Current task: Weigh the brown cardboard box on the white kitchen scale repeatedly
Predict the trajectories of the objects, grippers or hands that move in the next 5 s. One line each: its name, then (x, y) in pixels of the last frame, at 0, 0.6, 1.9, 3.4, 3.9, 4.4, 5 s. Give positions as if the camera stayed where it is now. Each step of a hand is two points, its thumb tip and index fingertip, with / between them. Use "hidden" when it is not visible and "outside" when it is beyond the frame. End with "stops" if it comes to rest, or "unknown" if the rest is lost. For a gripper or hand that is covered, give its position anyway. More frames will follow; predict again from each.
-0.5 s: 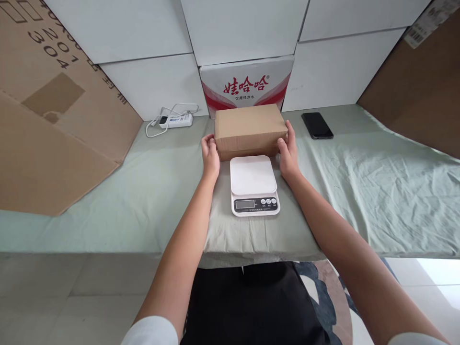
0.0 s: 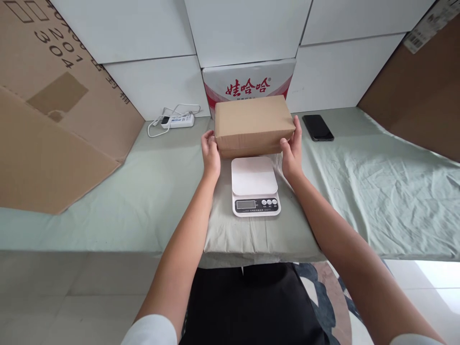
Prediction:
small brown cardboard box: (253, 126) (259, 155) (260, 155) (254, 127) (253, 133) stops
left hand: (211, 131)/(213, 133) (209, 168)/(206, 162) (211, 168)/(208, 161) unknown
right hand: (282, 140)/(290, 114) (288, 183)/(305, 149) (299, 178)/(304, 149) (277, 138)/(288, 114) (275, 141)/(286, 119) (299, 138)/(312, 117) (283, 140)/(285, 124)

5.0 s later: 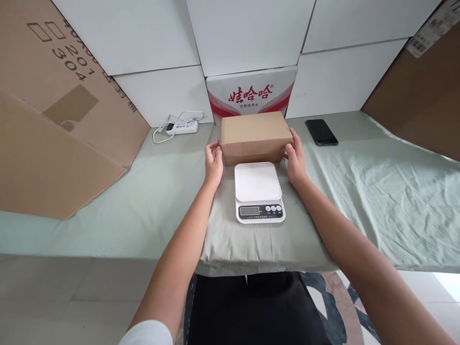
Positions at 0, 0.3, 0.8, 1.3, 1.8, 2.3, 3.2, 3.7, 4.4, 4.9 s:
small brown cardboard box: (255, 138) (255, 138) (259, 128) (264, 162) (264, 163) (265, 162) (264, 160) (256, 134) (255, 138) (255, 138)
left hand: (218, 143)/(217, 146) (218, 143)/(219, 146) (208, 149)/(210, 147) (212, 182)/(212, 174) (212, 182)/(213, 174) (190, 175)/(196, 173) (210, 174)/(219, 170) (216, 142)/(224, 142) (188, 145)/(190, 137) (209, 143)/(213, 139)
right hand: (286, 145)/(288, 129) (281, 148)/(288, 127) (292, 157)/(307, 118) (296, 189)/(312, 155) (296, 189)/(312, 156) (327, 178)/(331, 153) (316, 177)/(312, 148) (280, 143)/(290, 120) (322, 135)/(334, 121) (289, 144)/(291, 129)

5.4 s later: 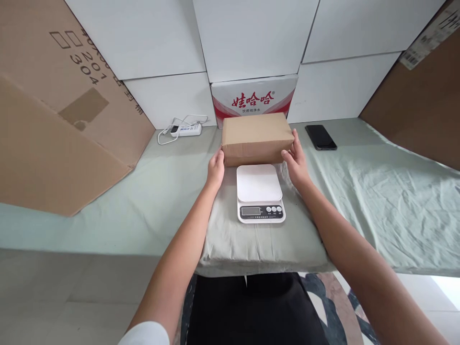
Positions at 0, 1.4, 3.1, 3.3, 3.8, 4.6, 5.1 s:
small brown cardboard box: (257, 139) (257, 142) (257, 142) (257, 142) (257, 142) (266, 162) (265, 165)
right hand: (283, 151)/(291, 127) (322, 184)/(341, 154) unknown

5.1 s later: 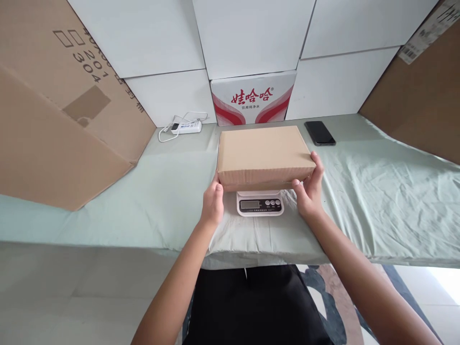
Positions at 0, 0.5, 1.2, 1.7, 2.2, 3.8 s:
small brown cardboard box: (264, 159) (265, 159) (266, 137) (255, 136) (257, 137) (265, 127)
left hand: (219, 181)/(231, 169) (217, 181)/(228, 167) (206, 154)/(223, 145) (217, 142)/(226, 139) (214, 144)/(223, 141) (214, 151)/(221, 142)
right hand: (290, 183)/(309, 152) (298, 183)/(319, 149) (304, 159)/(316, 122) (280, 146)/(287, 123) unknown

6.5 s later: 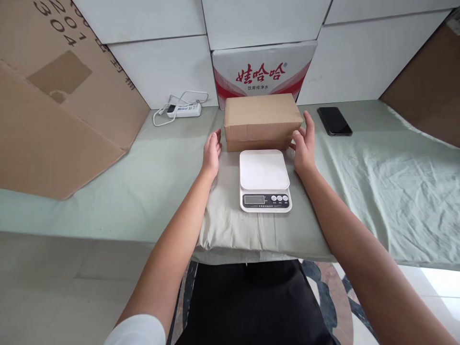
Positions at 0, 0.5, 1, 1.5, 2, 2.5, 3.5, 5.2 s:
small brown cardboard box: (262, 122) (261, 121) (262, 122) (261, 116) (279, 144) (275, 150) (276, 149) (263, 123)
left hand: (213, 129)/(222, 127) (220, 129)/(229, 128) (218, 129)/(226, 127) (222, 128)/(228, 125) (218, 179)/(226, 158) (220, 177)/(225, 158) (215, 178)/(222, 157) (218, 129)/(224, 128)
right hand: (291, 135)/(301, 111) (291, 133)/(294, 111) (293, 133)/(299, 109) (290, 136)/(299, 104) (307, 192)/(345, 147) (305, 183)/(330, 146) (317, 179)/(345, 144) (292, 137)/(304, 112)

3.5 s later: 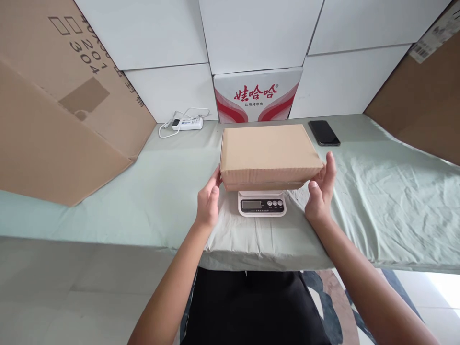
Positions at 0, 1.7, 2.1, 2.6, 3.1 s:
small brown cardboard box: (270, 158) (258, 135) (262, 127) (269, 156) (269, 158)
left hand: (215, 184)/(222, 166) (218, 141)/(224, 139) (220, 142)/(228, 137) (220, 184)/(226, 166) (219, 182)/(225, 167)
right hand: (307, 185)/(328, 154) (284, 148)/(295, 126) (284, 149)/(301, 116) (299, 187)/(319, 150) (301, 184)/(317, 152)

